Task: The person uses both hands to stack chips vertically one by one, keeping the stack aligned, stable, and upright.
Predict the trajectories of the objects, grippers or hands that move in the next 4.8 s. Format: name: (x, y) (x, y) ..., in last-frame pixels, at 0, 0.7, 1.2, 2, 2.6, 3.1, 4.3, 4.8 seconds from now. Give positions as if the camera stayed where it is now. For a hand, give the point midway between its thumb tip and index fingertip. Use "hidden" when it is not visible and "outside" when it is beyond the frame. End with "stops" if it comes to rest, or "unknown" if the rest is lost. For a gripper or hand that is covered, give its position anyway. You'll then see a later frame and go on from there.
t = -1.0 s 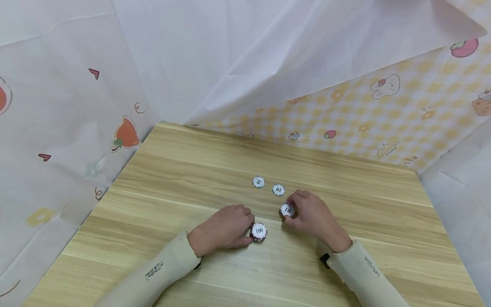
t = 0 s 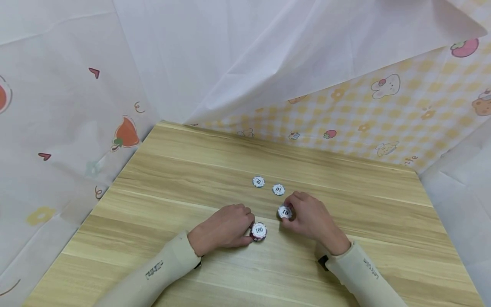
white 10 poker chip: (285, 212) (283, 214) (282, 215) (279, 217) (276, 220) (271, 223) (260, 229) (259, 229)
right hand: (282, 215) (281, 217) (281, 218) (277, 220) (274, 223) (268, 226) (258, 232) (257, 232)

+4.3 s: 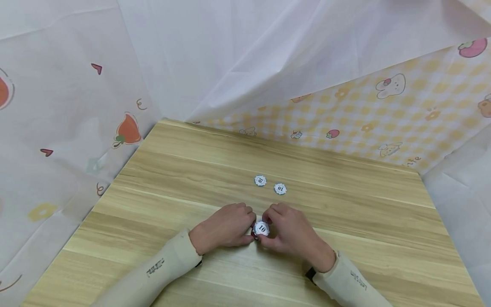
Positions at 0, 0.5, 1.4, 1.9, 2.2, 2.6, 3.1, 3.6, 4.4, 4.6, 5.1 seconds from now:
white 10 poker chip: (280, 188) (280, 188) (280, 188) (280, 188) (280, 189) (280, 189) (281, 188) (284, 192) (284, 197) (284, 198) (282, 201)
right hand: (260, 232) (259, 232) (278, 203) (283, 194) (281, 192) (279, 191) (279, 191) (282, 194) (283, 200) (282, 202) (281, 204)

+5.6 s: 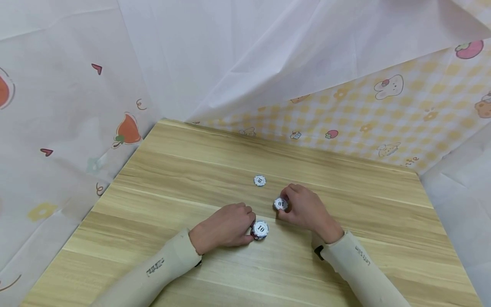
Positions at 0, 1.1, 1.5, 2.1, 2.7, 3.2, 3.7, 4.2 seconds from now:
white 10 poker chip: (281, 204) (280, 207) (278, 209) (275, 212) (270, 217) (267, 222) (264, 226) (262, 227)
right hand: (279, 207) (278, 211) (277, 212) (273, 216) (269, 220) (265, 224) (262, 228) (260, 230)

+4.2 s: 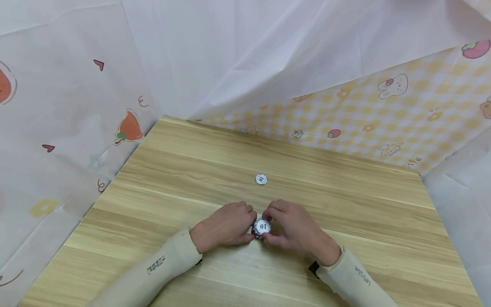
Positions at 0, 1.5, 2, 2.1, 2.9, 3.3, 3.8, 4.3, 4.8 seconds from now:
white 10 poker chip: (261, 179) (261, 179) (261, 179) (261, 179) (263, 179) (263, 181) (261, 187) (260, 190) (259, 193)
left hand: (248, 232) (242, 224) (244, 199) (244, 196) (256, 181) (255, 185) (253, 190) (254, 193) (254, 195)

